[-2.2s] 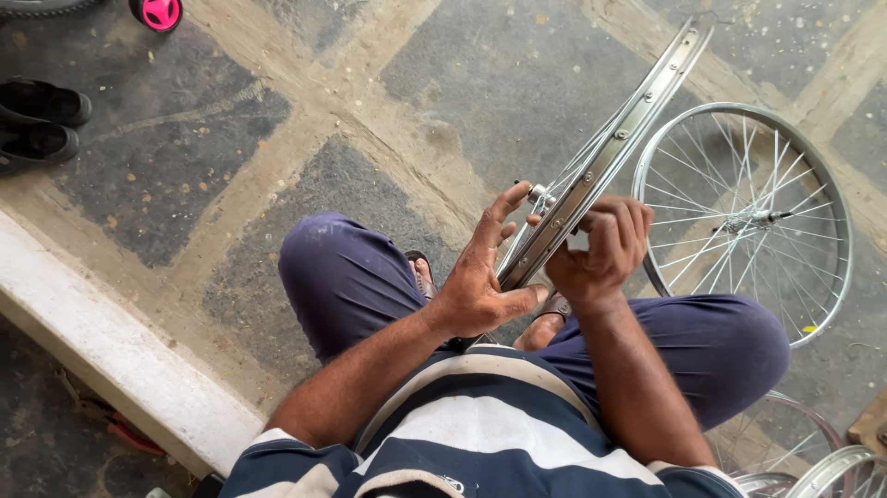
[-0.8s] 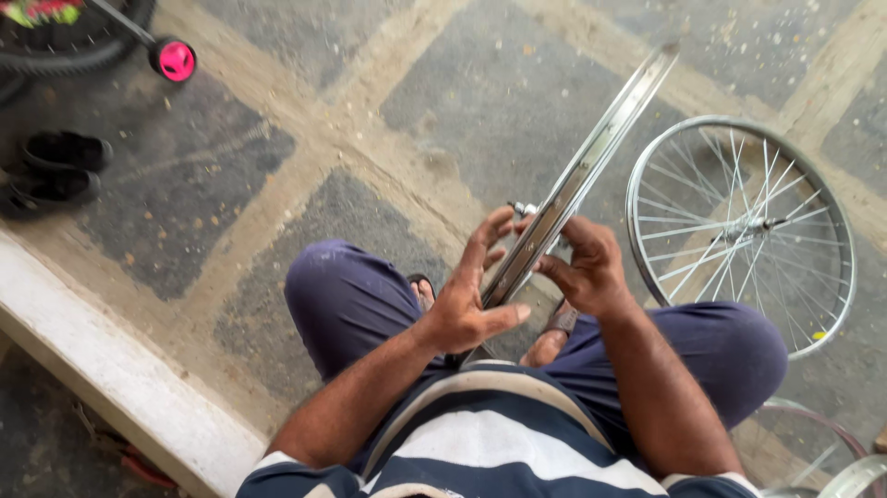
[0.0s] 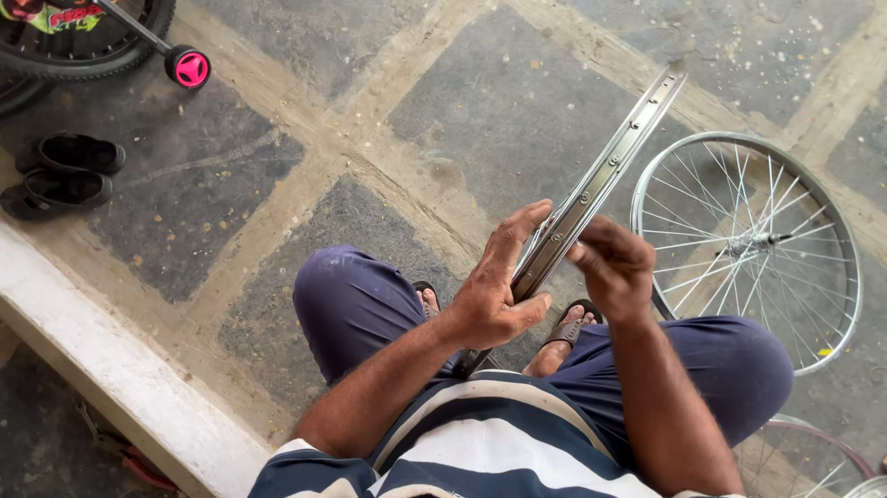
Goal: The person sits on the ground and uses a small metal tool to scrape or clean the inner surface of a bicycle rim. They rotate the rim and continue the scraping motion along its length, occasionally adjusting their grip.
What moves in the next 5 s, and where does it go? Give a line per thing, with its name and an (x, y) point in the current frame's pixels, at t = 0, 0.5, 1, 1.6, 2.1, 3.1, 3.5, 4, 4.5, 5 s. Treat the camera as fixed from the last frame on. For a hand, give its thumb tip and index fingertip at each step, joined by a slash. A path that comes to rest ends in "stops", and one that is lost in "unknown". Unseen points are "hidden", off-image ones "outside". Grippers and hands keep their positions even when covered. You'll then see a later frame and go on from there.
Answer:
small metal spoke key: hidden (563, 240) hidden hidden (572, 246) (575, 253) (581, 256) stops
left hand: (543, 299)/(543, 205) (541, 295)/(518, 195) (556, 304)/(529, 201) (570, 298)/(537, 185) (529, 304)/(537, 198) (531, 317)/(513, 208) (535, 319)/(516, 212) (566, 237)/(569, 130) (538, 314)/(519, 211) (539, 313)/(517, 209)
right hand: (570, 246)/(565, 227) (538, 246)/(547, 219) (580, 258)/(572, 234) (544, 257)/(563, 222) (561, 257)/(571, 230) (555, 245)/(557, 231) (534, 246)/(563, 223) (568, 239)/(561, 236) (572, 239)/(551, 221) (536, 235)/(567, 227)

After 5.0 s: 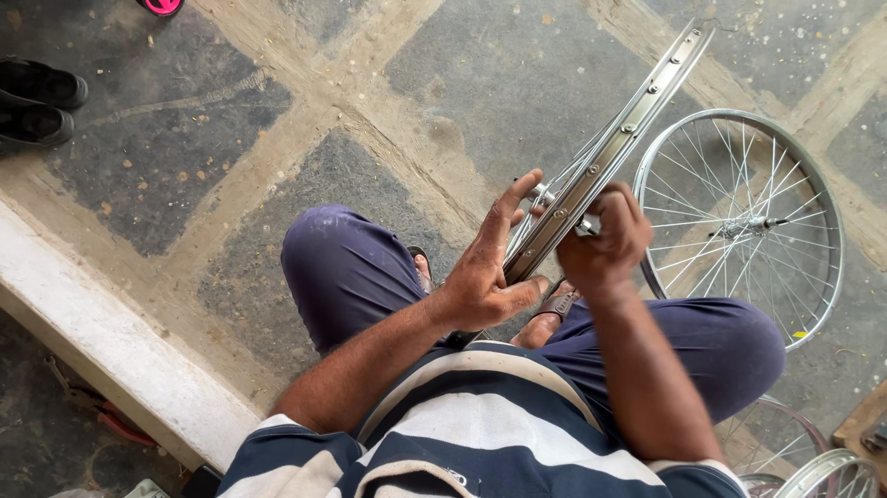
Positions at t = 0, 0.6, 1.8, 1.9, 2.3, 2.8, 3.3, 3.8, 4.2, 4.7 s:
silver spoked bicycle wheel: (585, 180) (570, 177) (567, 187) (572, 175) (581, 178) (577, 185) (577, 185) (598, 190) (578, 195) (595, 172)
small metal spoke key: (586, 227) (579, 208) (565, 224) (575, 218) hidden hidden hidden hidden hidden hidden
left hand: (539, 284)/(523, 174) (529, 269)/(537, 167) (535, 254)/(547, 145) (521, 281)/(529, 178) (525, 291)/(515, 189) (570, 242)/(563, 127) (529, 288)/(532, 195) (541, 300)/(528, 199) (555, 279)/(551, 164) (525, 285)/(539, 196)
right hand: (537, 204)/(570, 197) (584, 226)/(587, 211) (574, 235)/(577, 217) (579, 246)/(585, 228) (572, 228)/(548, 201) (554, 234)/(553, 228) (566, 230)/(567, 223) (541, 247)/(558, 212) (565, 251)/(566, 233) (572, 228)/(573, 209)

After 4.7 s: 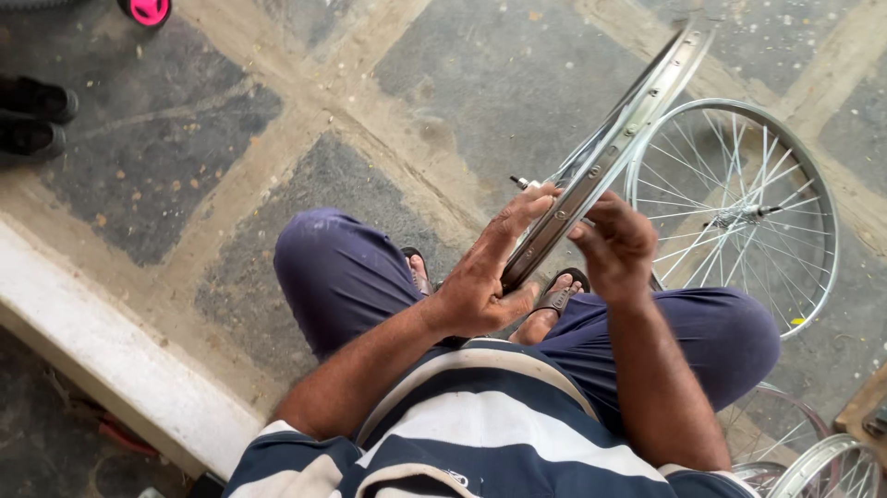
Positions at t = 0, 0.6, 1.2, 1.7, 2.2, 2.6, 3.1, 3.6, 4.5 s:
silver spoked bicycle wheel: (596, 173) (585, 187) (630, 129) (537, 126) (567, 185) (590, 194) (576, 169) (574, 163) (586, 172)
small metal spoke key: hidden (585, 228) (768, 167) (843, 175) (636, 179) (546, 237) (564, 230) hidden hidden
left hand: (527, 285)/(541, 198) (534, 292)/(518, 203) (568, 182)/(570, 155) (513, 99)/(453, 28) (519, 202)/(525, 134) (555, 128)/(538, 142) (598, 104)/(592, 129) (633, 103)/(603, 84) (639, 108)/(621, 89)
right hand: (572, 228)/(574, 209) (541, 223)/(548, 199) (779, 193)/(779, 179) (842, 197)/(843, 180) (629, 203)/(642, 179) (543, 255)/(552, 232) (558, 242)/(539, 224) (529, 213)/(552, 230) (522, 225)/(552, 237)

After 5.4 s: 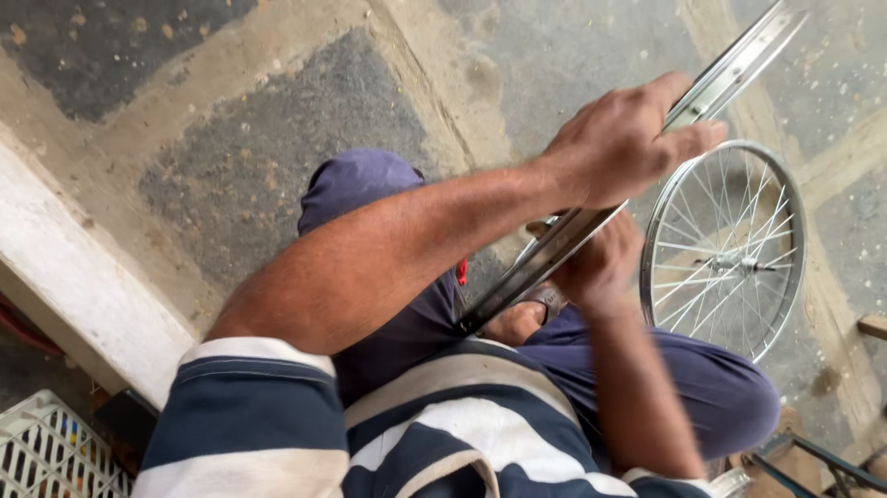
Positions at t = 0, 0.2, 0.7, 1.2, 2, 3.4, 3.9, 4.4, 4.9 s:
silver spoked bicycle wheel: (631, 173) (634, 174) (632, 181) (627, 187) (631, 192) (621, 182) (629, 194) (618, 217) (608, 213)
small metal spoke key: hidden hidden (583, 260) hidden hidden hidden (585, 263) (542, 244) (540, 234)
left hand: (720, 134)/(694, 109) (722, 134)/(696, 106) (718, 138)/(693, 109) (717, 135)/(690, 99) (709, 162)/(683, 123) (727, 102)/(719, 61) (729, 146)/(716, 94) (694, 149)/(685, 110) (684, 147)/(674, 106)
right hand: (541, 223)/(567, 218) (536, 233)/(544, 202) (558, 239)/(584, 239) (565, 278)/(595, 230) (566, 288)/(555, 238) (602, 228)/(585, 212) (584, 274)/(594, 254) (552, 254)/(532, 227) (536, 241)/(545, 221)

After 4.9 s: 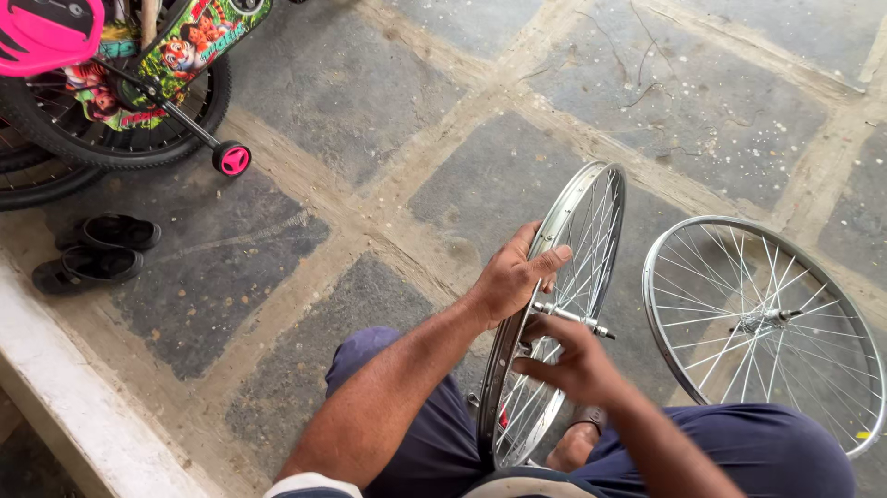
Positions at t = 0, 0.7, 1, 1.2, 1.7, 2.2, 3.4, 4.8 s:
silver spoked bicycle wheel: (554, 311) (547, 315) (538, 305) (545, 297) (542, 298) (544, 301) (542, 287) (559, 289)
small metal spoke key: (523, 350) hidden hidden hidden (567, 347) hidden hidden hidden
left hand: (564, 249)/(557, 228) (565, 249)/(567, 236) (566, 237)/(552, 219) (573, 236)/(561, 219) (572, 230)/(559, 207) (574, 229)/(565, 215) (564, 215)/(555, 221) (582, 219)/(566, 215)
right hand: (522, 357)/(522, 338) (516, 355)/(513, 332) (509, 350)/(527, 347) (545, 379)/(517, 347) (539, 345)/(543, 325) (533, 367)/(516, 337) (532, 336)/(519, 323) (553, 352)/(549, 340)

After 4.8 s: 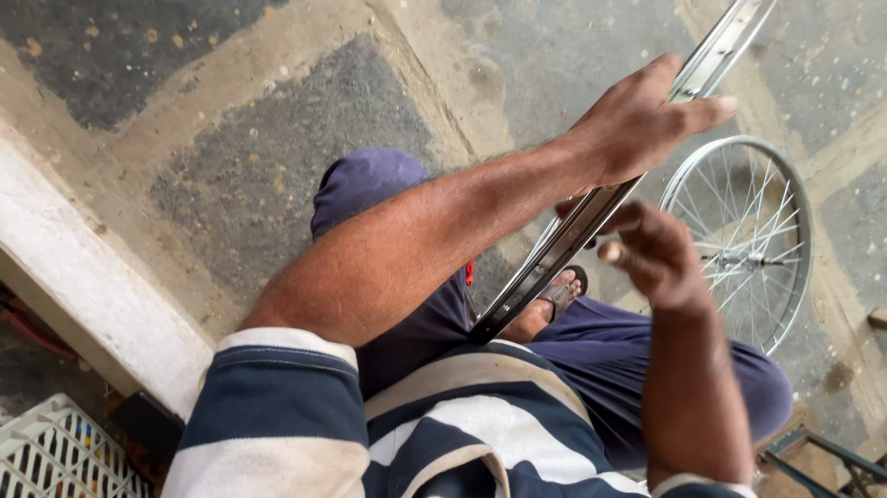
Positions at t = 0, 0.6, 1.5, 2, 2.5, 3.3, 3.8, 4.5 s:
small metal spoke key: hidden hidden hidden (592, 240) (594, 247) (596, 257) hidden hidden
left hand: (722, 103)/(681, 84) (724, 113)/(692, 98) (727, 120)/(697, 103) (716, 115)/(683, 97) (719, 128)/(677, 91) (700, 79)/(697, 66) (740, 98)/(713, 76) (716, 114)/(692, 96)
right hand: (597, 252)/(596, 237) (584, 264)/(563, 220) (605, 264)/(582, 235) (568, 258)/(556, 230) (585, 276)/(560, 230) (612, 277)/(604, 257) (592, 242)/(577, 209) (599, 256)/(574, 234)

